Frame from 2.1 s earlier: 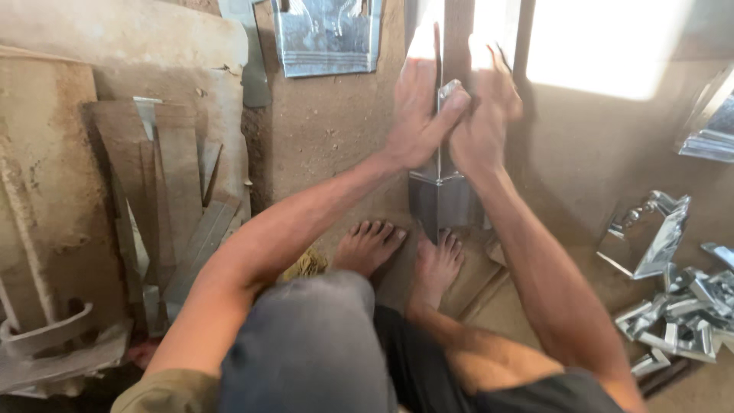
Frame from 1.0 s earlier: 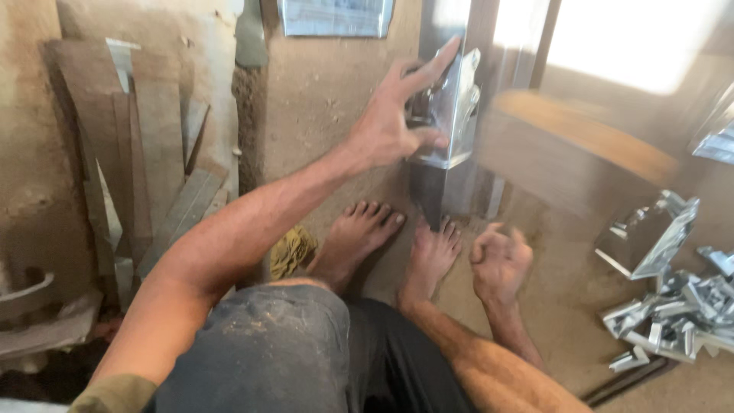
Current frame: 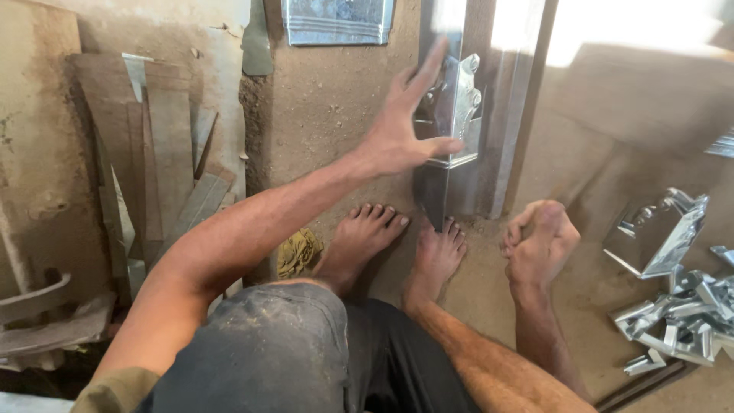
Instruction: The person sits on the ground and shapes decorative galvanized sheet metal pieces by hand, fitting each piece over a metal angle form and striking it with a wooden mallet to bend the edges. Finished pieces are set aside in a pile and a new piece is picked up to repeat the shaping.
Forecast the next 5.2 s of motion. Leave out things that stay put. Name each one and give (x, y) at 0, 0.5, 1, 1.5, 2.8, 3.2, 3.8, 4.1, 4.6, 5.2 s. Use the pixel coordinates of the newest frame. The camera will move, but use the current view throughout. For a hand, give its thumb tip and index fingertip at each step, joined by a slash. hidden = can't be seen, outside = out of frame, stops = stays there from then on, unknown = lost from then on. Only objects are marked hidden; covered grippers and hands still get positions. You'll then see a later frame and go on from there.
wooden mallet: (637, 109) (626, 183) (555, 168) (687, 269) (517, 266) stops
embossed sheet metal piece: (451, 115) (466, 118) (453, 127) (453, 128) (452, 125) outside hidden hidden hidden hidden
embossed sheet metal piece: (337, 19) (337, 19) (337, 19) (337, 19) hidden (347, 2) (456, 142) (455, 128) (455, 126) (455, 122)
left hand: (462, 148)/(438, 41) (462, 155)/(520, 146) (451, 164)/(445, 80) (449, 163)/(443, 79) unknown
right hand: (546, 209)/(518, 226) (543, 258)/(516, 267) (517, 243)/(504, 253) (543, 273)/(521, 277) (473, 150)/(421, 134) (733, 269)/outside (505, 183)/(520, 133) (482, 158)/(502, 109) (460, 166)/(518, 86) (465, 163)/(526, 71)

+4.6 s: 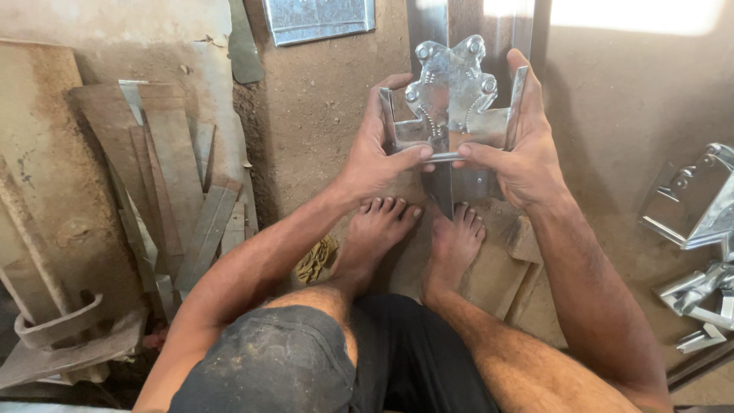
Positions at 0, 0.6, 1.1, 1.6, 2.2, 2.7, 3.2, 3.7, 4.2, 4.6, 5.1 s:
wooden mallet: (524, 243) (524, 243) (524, 243) (524, 243) (524, 243) (610, 223) outside (680, 114) (636, 87) (648, 134) (622, 77)
embossed sheet metal piece: (451, 106) (452, 101) (446, 105) (454, 107) (445, 101) (450, 104) (452, 102) (451, 100) (456, 105) (462, 95) (455, 96)
left hand: (429, 148)/(407, 77) (427, 148)/(385, 62) (430, 115)/(372, 36) (481, 86)/(425, 12) (428, 70)/outside (455, 153)/(434, 42) (456, 154)/(437, 37) (458, 154)/(439, 38) (467, 121)/(414, 45) (456, 109)/(487, 36) (460, 139)/(447, 35)
right hand: (464, 146)/(519, 53) (468, 143)/(524, 35) (445, 71)/(471, 12) (451, 81)/(476, 22) (556, 178)/(613, 153) (555, 287)/(577, 280) (582, 227)/(559, 222) (572, 176)/(546, 195) (569, 193)/(542, 212) (569, 217)/(544, 236) (548, 192)/(532, 216)

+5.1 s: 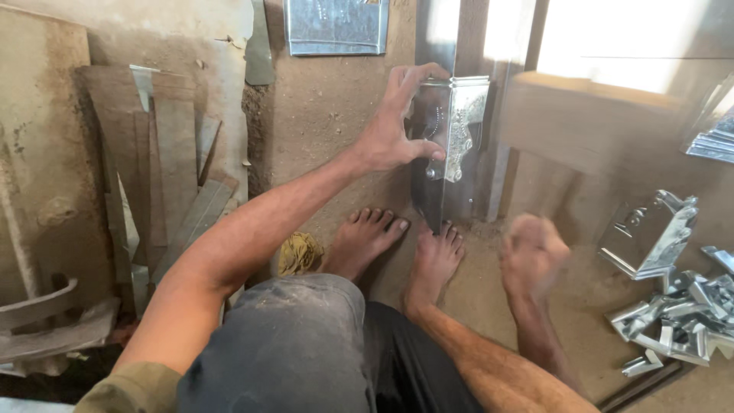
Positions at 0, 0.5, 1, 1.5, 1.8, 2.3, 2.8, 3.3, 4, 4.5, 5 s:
wooden mallet: (591, 126) (503, 159) (588, 236) (537, 257) stops
embossed sheet metal piece: (451, 124) (451, 114) (446, 123) (445, 122) (528, 112) hidden hidden hidden hidden hidden hidden
embossed sheet metal piece: (336, 24) (336, 24) (336, 24) outside (346, 16) (361, 67) (452, 126) (448, 121) (467, 121) (455, 117) (446, 123)
left hand: (453, 163)/(448, 70) (450, 162)/(445, 73) (439, 151)/(441, 59) (337, 46)/outside (346, 45)/outside (363, 43)/(356, 17) (419, 142)/(405, 104) (426, 159)/(419, 117) (501, 82)/(467, 40) (477, 109)/(460, 40) (436, 132)/(418, 47)
right hand: (523, 219)/(507, 240) (506, 234)/(505, 252) (541, 297)/(515, 310) (479, 146)/(402, 126) (572, 107)/(580, 51) (656, 139)/(719, 105) (470, 163)/(482, 126) (473, 136)/(530, 83) (471, 75)/(476, 51) (453, 98)/(471, 52) (538, 221)/(597, 219)

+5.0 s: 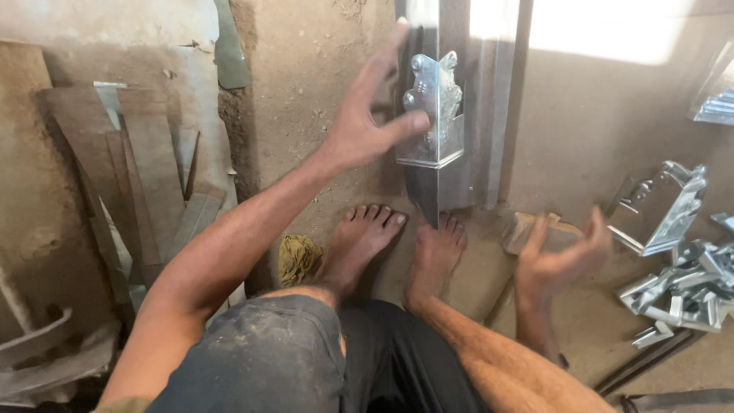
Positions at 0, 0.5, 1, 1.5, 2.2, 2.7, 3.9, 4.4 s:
wooden mallet: (539, 235) (602, 206) (665, 188) (674, 98) (659, 155) (653, 206) (523, 251) (523, 251)
embossed sheet metal piece: (434, 112) (435, 115) (432, 115) (433, 113) (456, 130) (439, 123) (431, 123) (495, 127)
left hand: (423, 123)/(397, 32) (438, 159)/(425, 57) (441, 155)/(429, 51) (439, 155)/(430, 54) (453, 159)/(510, 152) (440, 161)/(427, 75) (396, 209)/(388, 198) (368, 238)/(366, 218)
right hand: (537, 204)/(598, 200) (532, 277)/(551, 271) (548, 228)/(528, 227) (563, 205)/(529, 209) (563, 236)/(536, 246) (537, 252)/(522, 247) (526, 275)/(528, 254) (503, 137)/(501, 112)

